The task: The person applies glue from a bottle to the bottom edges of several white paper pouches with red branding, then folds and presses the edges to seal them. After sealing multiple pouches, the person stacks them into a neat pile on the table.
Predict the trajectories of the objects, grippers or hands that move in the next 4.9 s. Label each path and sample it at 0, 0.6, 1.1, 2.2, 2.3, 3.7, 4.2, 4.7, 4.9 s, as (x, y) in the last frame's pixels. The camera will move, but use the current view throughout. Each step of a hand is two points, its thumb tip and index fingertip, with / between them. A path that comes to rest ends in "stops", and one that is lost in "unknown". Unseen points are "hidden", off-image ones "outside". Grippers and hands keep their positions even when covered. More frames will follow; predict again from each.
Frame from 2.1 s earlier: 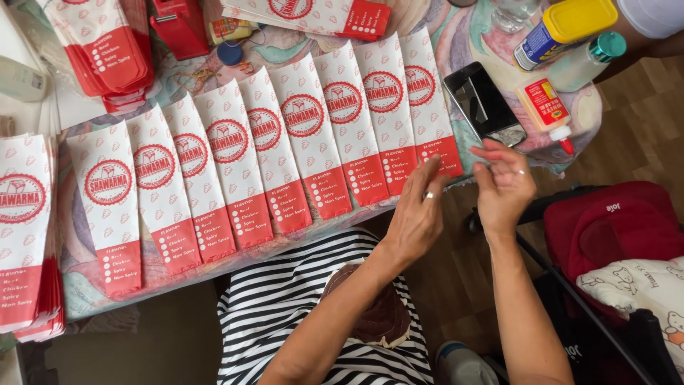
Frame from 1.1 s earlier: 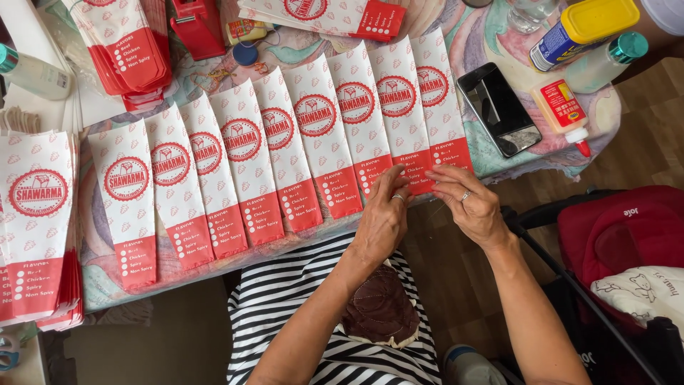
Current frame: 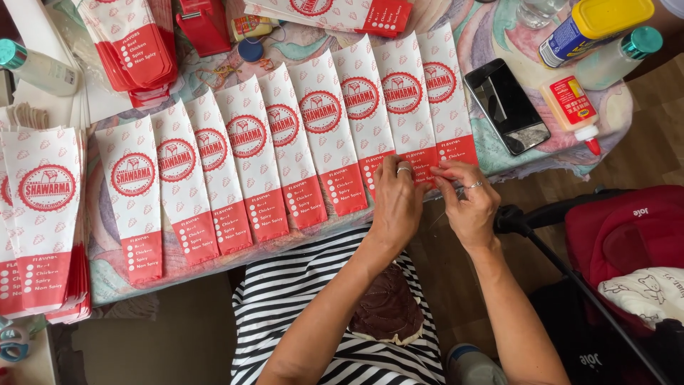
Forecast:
white and red shawarma pouch: (409, 114) (409, 115) (411, 111) (422, 108) stops
left hand: (425, 183)/(415, 174) (411, 191)/(414, 182) (387, 206)/(390, 192) (383, 206)/(380, 206) (381, 203)/(378, 205) (376, 201)/(382, 193) (376, 203)/(386, 193) (332, 221)/(334, 211) (341, 220)/(340, 212)
right hand: (433, 173)/(440, 172) (432, 173)/(442, 170) (458, 175)/(442, 167) (400, 198)/(397, 198) (399, 196)/(398, 197) (398, 188)/(395, 183) (408, 184)/(397, 179) (354, 215)/(346, 202) (355, 214)/(348, 205)

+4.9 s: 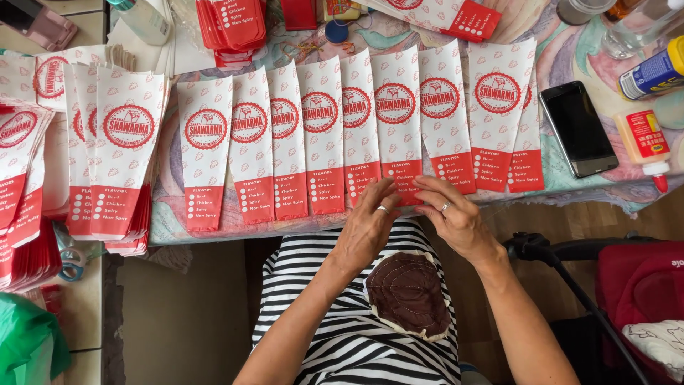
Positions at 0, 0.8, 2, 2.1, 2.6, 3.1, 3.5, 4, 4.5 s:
left hand: (399, 207)/(400, 199) (399, 202)/(396, 203) (398, 203)/(396, 199) (397, 202)/(397, 197) (392, 211)/(408, 201) (359, 212)/(360, 202) (363, 214)/(365, 211) (363, 207)/(363, 208) (361, 207)/(360, 198)
right hand: (414, 203)/(410, 193) (418, 195)/(423, 200) (423, 195)/(420, 190) (406, 196)/(418, 187) (434, 192)/(422, 184) (380, 208)/(373, 199) (387, 210)/(386, 206) (385, 200)/(389, 202) (379, 198)/(385, 193)

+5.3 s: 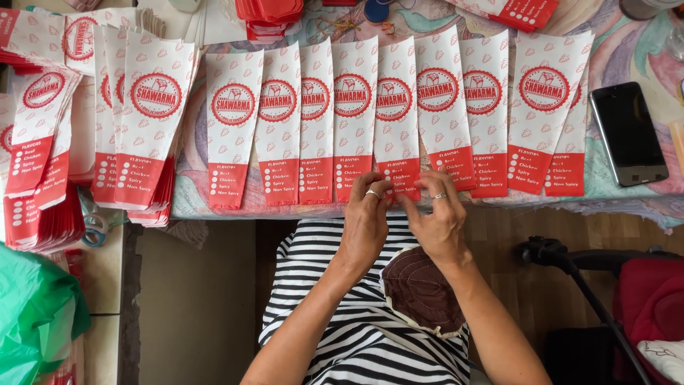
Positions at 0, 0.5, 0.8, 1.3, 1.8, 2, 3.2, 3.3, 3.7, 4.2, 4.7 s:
white and red shawarma pouch: (397, 121) (393, 121) (428, 108) (414, 104) stops
left hand: (386, 196)/(392, 186) (383, 203)/(396, 197) (341, 204)/(343, 189) (348, 206)/(351, 195) (349, 205)/(350, 204) (351, 200)/(349, 200) (346, 196)/(348, 191) (344, 203)/(352, 198) (303, 208)/(299, 196) (305, 209)/(308, 208) (308, 203)/(301, 202)
right hand: (401, 192)/(414, 186) (425, 188)/(413, 186) (421, 180)/(422, 165) (371, 206)/(368, 192) (375, 204)/(373, 202) (370, 198)/(377, 201) (378, 194)/(376, 185) (384, 191)/(379, 181) (317, 209)/(310, 198) (327, 207)/(324, 205) (325, 200)/(328, 196)

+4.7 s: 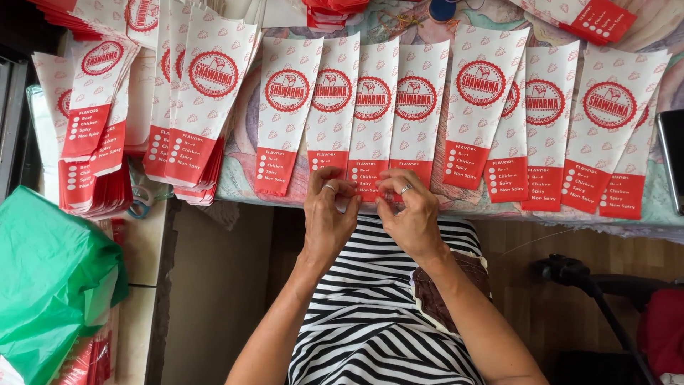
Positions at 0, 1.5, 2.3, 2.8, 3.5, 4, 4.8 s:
white and red shawarma pouch: (330, 114) (336, 122) (340, 119) (342, 119) (357, 120) stops
left hand: (357, 198)/(351, 196) (313, 203)/(314, 200) (314, 192)/(311, 181) (308, 184)/(311, 180) (263, 196)/(261, 185) (261, 192)/(261, 192) (265, 181)/(245, 179)
right hand: (375, 195)/(380, 192) (337, 202)/(336, 197) (335, 189)/(333, 183) (340, 190)/(333, 176) (286, 199)/(279, 188) (287, 193)/(288, 192) (291, 188)/(292, 187)

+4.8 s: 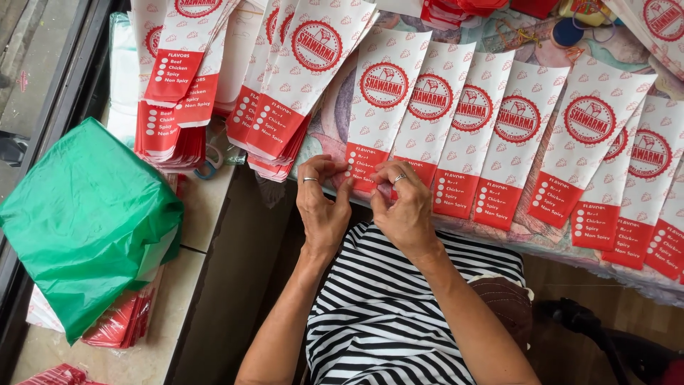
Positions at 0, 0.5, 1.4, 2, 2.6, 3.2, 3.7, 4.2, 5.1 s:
white and red shawarma pouch: (379, 111) (379, 111) (377, 111) (378, 108) (365, 116) (461, 120) stops
white and red shawarma pouch: (425, 122) (425, 122) (425, 122) (425, 122) (425, 122) (425, 122) (425, 122) (425, 122) (448, 131)
white and red shawarma pouch: (674, 219) (674, 219) (674, 219) (674, 219) outside (626, 178) stops
round brown cloth pad: (498, 313) (498, 313) (498, 313) (498, 313) (498, 313) (498, 313) (514, 329) (505, 325) (501, 330)
left hand: (352, 174)/(334, 168) (353, 174)/(337, 165) (350, 174)/(339, 163) (344, 171)/(358, 161) (397, 148)/(371, 113) (534, 239)/(529, 207) (490, 336)/(490, 325) (481, 319)/(482, 317) (450, 129)/(416, 96)
right hand: (371, 186)/(376, 186) (366, 182)/(374, 185) (370, 178)/(374, 180) (381, 183)/(392, 168) (678, 223)/outside (622, 257)/(648, 238) (514, 349)/(507, 333) (507, 343)/(515, 344) (643, 150)/(680, 173)

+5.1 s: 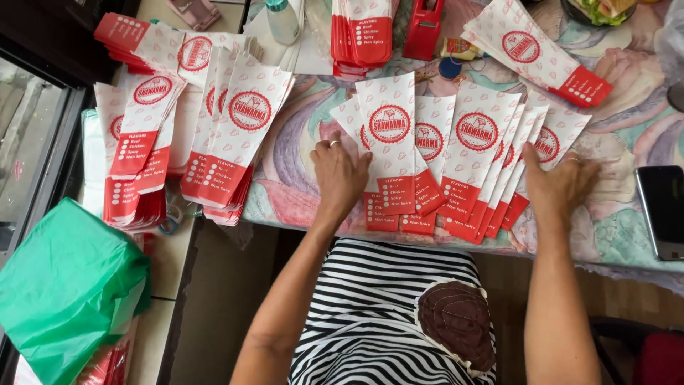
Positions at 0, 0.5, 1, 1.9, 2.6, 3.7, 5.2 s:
white and red shawarma pouch: (391, 144) (426, 154) (431, 152) (402, 163) (416, 148) (423, 194) (423, 194)
left hand: (369, 155)/(337, 133) (435, 169)/(406, 143) (431, 173)/(408, 146) (406, 166)/(388, 146) (425, 184)/(404, 154) (392, 186)/(380, 149) (399, 187)/(378, 151)
right hand: (526, 147)/(565, 160) (437, 173)/(479, 142) (449, 168)/(492, 137) (454, 209)/(456, 153) (456, 205)/(485, 180) (506, 227)/(513, 224) (501, 224)/(518, 219)

